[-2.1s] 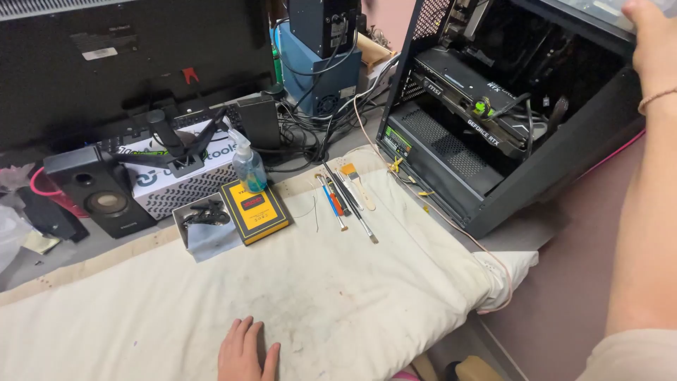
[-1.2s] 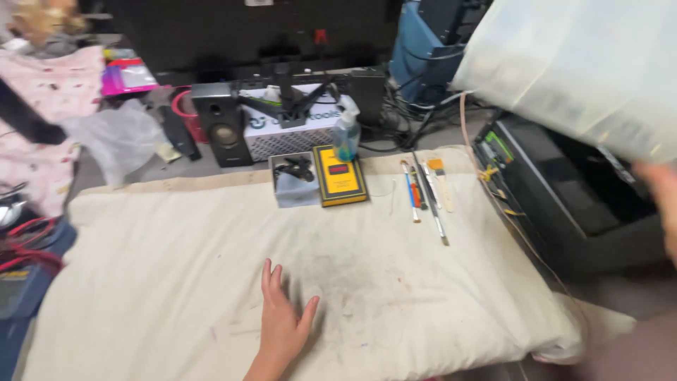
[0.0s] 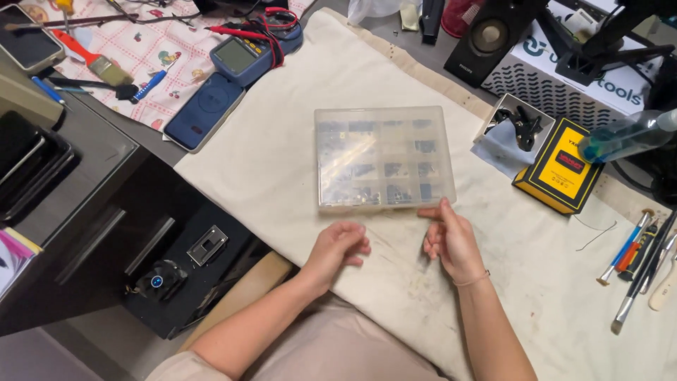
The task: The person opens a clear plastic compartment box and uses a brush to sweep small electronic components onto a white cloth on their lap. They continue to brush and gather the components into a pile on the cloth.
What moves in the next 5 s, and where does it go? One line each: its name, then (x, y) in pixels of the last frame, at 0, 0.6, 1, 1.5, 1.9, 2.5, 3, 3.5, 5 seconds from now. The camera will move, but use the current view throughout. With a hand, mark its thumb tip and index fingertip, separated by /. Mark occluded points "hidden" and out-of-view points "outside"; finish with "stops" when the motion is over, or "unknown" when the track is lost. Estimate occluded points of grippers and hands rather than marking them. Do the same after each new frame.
clear plastic compartment box: (383, 159) (384, 158) (386, 165) (381, 178) (375, 179) (379, 184) (394, 185) (386, 187) (369, 170)
long black-handled brush: (645, 270) (645, 270) (645, 270) (645, 270) (645, 270) (645, 270) (645, 270) (645, 270) (656, 247)
bunch of small electronic components: (381, 169) (382, 167) (381, 173) (380, 192) (375, 191) (377, 193) (385, 191) (375, 194) (368, 187)
left hand: (362, 229)/(362, 230) (335, 196)/(347, 214) (334, 208)/(349, 224) (337, 109)/(308, 64) (311, 84)/(322, 82) (313, 93)/(341, 93) (327, 97)/(347, 97) (324, 100)/(346, 98) (325, 111)/(329, 133)
right hand: (444, 199)/(419, 212) (431, 194)/(425, 208) (438, 200)/(427, 221) (428, 215)/(433, 224) (510, 204)/(513, 203) (545, 190)/(548, 191) (551, 197)/(548, 197) (420, 150)/(415, 146) (638, 284)/(645, 280)

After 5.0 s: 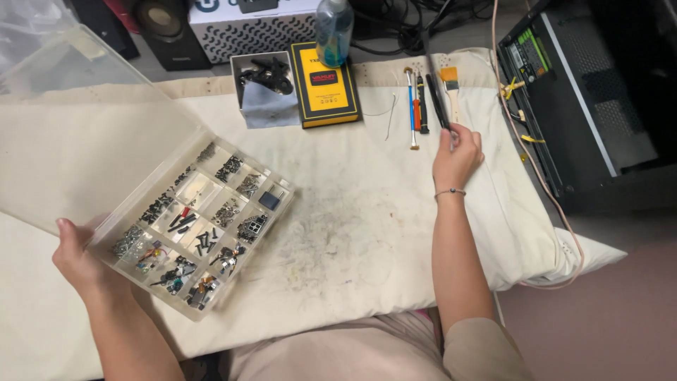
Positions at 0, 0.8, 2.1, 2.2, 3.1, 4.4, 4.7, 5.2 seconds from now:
clear plastic compartment box: (190, 217) (105, 195) (88, 160) (87, 155) (104, 143) (105, 151) stops
long black-handled brush: (438, 95) (480, 154) (442, 151) (439, 152) (282, 224) (245, 241) (226, 234) (253, 240)
bunch of small electronic components: (199, 235) (122, 208) (99, 189) (100, 185) hidden (170, 224) (177, 226) (178, 233)
left hand: (63, 219)/(99, 231) outside (11, 190)/(12, 163) (24, 188)/outside (68, 199)/(80, 174) (61, 202)/(73, 177) stops
right hand: (446, 133)/(448, 126) (448, 141)/(450, 140) (422, 152)/(422, 144) (420, 150)/(418, 143) (243, 222)/(243, 219) (226, 235)/(225, 235) (212, 234)/(203, 228) (231, 236)/(232, 237)

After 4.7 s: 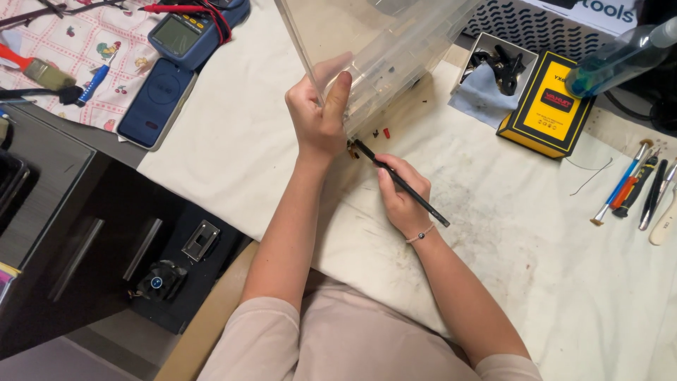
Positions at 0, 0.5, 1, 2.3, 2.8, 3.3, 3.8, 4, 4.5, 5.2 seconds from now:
clear plastic compartment box: (397, 53) (397, 55) (396, 53) (394, 59) (393, 56) (390, 55) (397, 52) (398, 52) (385, 48) (383, 39)
long black-handled brush: (394, 177) (417, 196) (406, 192) (421, 162) (406, 157) (439, 173) (422, 174) (434, 183) (420, 171) (421, 133)
left hand: (345, 74)/(349, 58) (347, 76)/(349, 59) (344, 73)/(348, 57) (346, 77)/(349, 58) (347, 76)/(350, 61) (343, 76)/(345, 57) (348, 80)/(350, 62) (348, 79)/(355, 76) (328, 59)/(339, 45) (324, 56)/(334, 40)
right hand: (383, 169)/(377, 159) (404, 181)/(394, 182) (401, 179)/(394, 181) (416, 152)/(407, 151) (393, 150)/(390, 142) (429, 160)/(419, 162) (414, 162)/(403, 162) (426, 171)/(415, 172) (415, 162)/(405, 161) (417, 135)/(412, 115)

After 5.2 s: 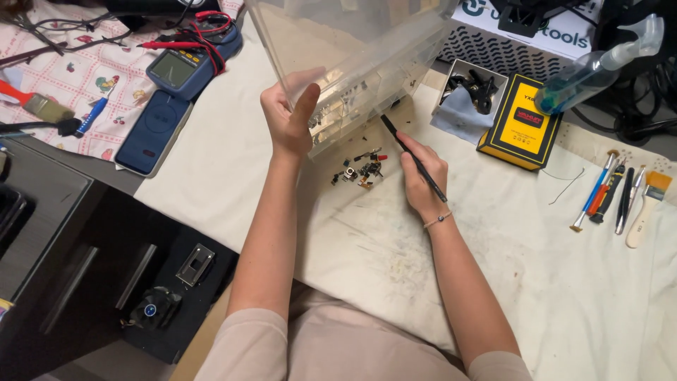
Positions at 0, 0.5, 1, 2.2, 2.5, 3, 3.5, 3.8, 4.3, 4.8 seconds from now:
long black-handled brush: (408, 151) (430, 164) (407, 154) (409, 147) (420, 167) (412, 154) (407, 153) (419, 161) stops
bunch of small electronic components: (361, 168) (365, 157) stops
left hand: (316, 85)/(324, 71) (314, 82)/(323, 73) (318, 88)/(325, 73) (324, 96)/(324, 78) (320, 95)/(324, 77) (322, 97)/(325, 80) (322, 97)/(326, 80) (322, 97)/(325, 80) (323, 99)/(325, 79) (326, 101)/(328, 82)
right hand: (405, 153)/(399, 134) (427, 165)/(412, 156) (405, 151)/(393, 141) (406, 145)/(398, 135) (418, 163)/(407, 158) (410, 151)/(401, 143) (404, 154)/(398, 142) (417, 161)/(406, 150) (412, 156)/(404, 149) (412, 158)/(403, 155)

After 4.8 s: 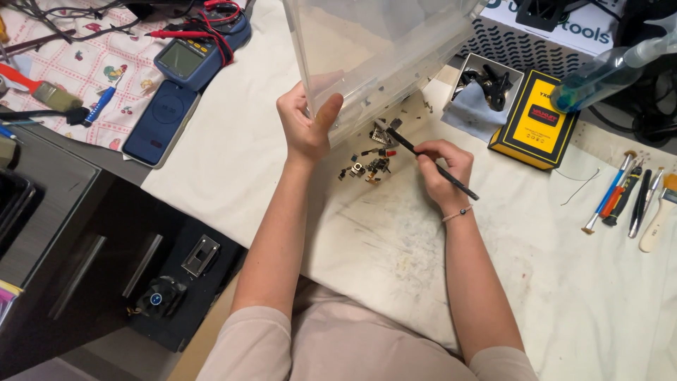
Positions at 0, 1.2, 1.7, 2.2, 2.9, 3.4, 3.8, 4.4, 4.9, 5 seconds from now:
long black-handled brush: (426, 159) (484, 158) (458, 127) (467, 139) (458, 132) (472, 128) (476, 138) (443, 138) (460, 147) (453, 141)
bunch of small electronic components: (376, 150) (383, 145) stops
right hand: (424, 156)/(415, 152) (483, 153)/(472, 150) (457, 136)/(452, 116) (472, 149)/(461, 132) (462, 135)/(451, 123) (478, 135)/(466, 121) (483, 139)/(469, 129) (448, 138)/(437, 125) (464, 143)/(450, 135) (457, 139)/(443, 129)

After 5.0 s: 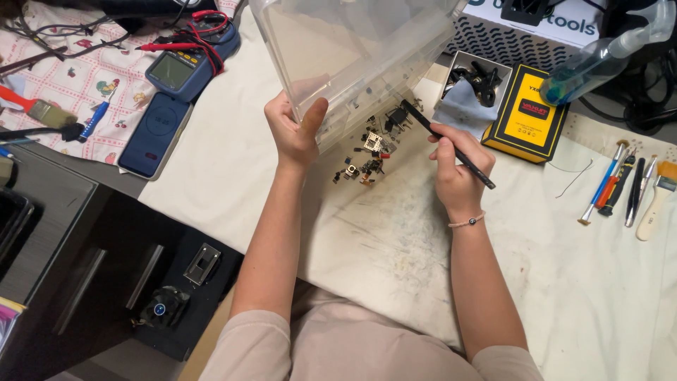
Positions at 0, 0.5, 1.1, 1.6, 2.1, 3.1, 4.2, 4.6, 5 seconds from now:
long black-handled brush: (442, 138) (436, 146) (440, 146) (422, 143) (443, 151) (450, 154) (416, 162) (412, 170) (408, 162)
left hand: (327, 100)/(329, 90) (326, 100)/(327, 93) (326, 101)/(327, 88) (323, 100)/(323, 80) (323, 100)/(324, 80) (321, 98)/(323, 79) (323, 98)/(326, 81) (324, 99)/(326, 79) (318, 90)/(324, 91)
right hand: (445, 136)/(432, 126) (438, 140)/(425, 135) (442, 139)/(427, 138) (424, 142)/(411, 134) (448, 146)/(433, 142) (456, 151)/(439, 149) (419, 157)/(406, 157) (413, 164)/(397, 165) (410, 157)/(397, 159)

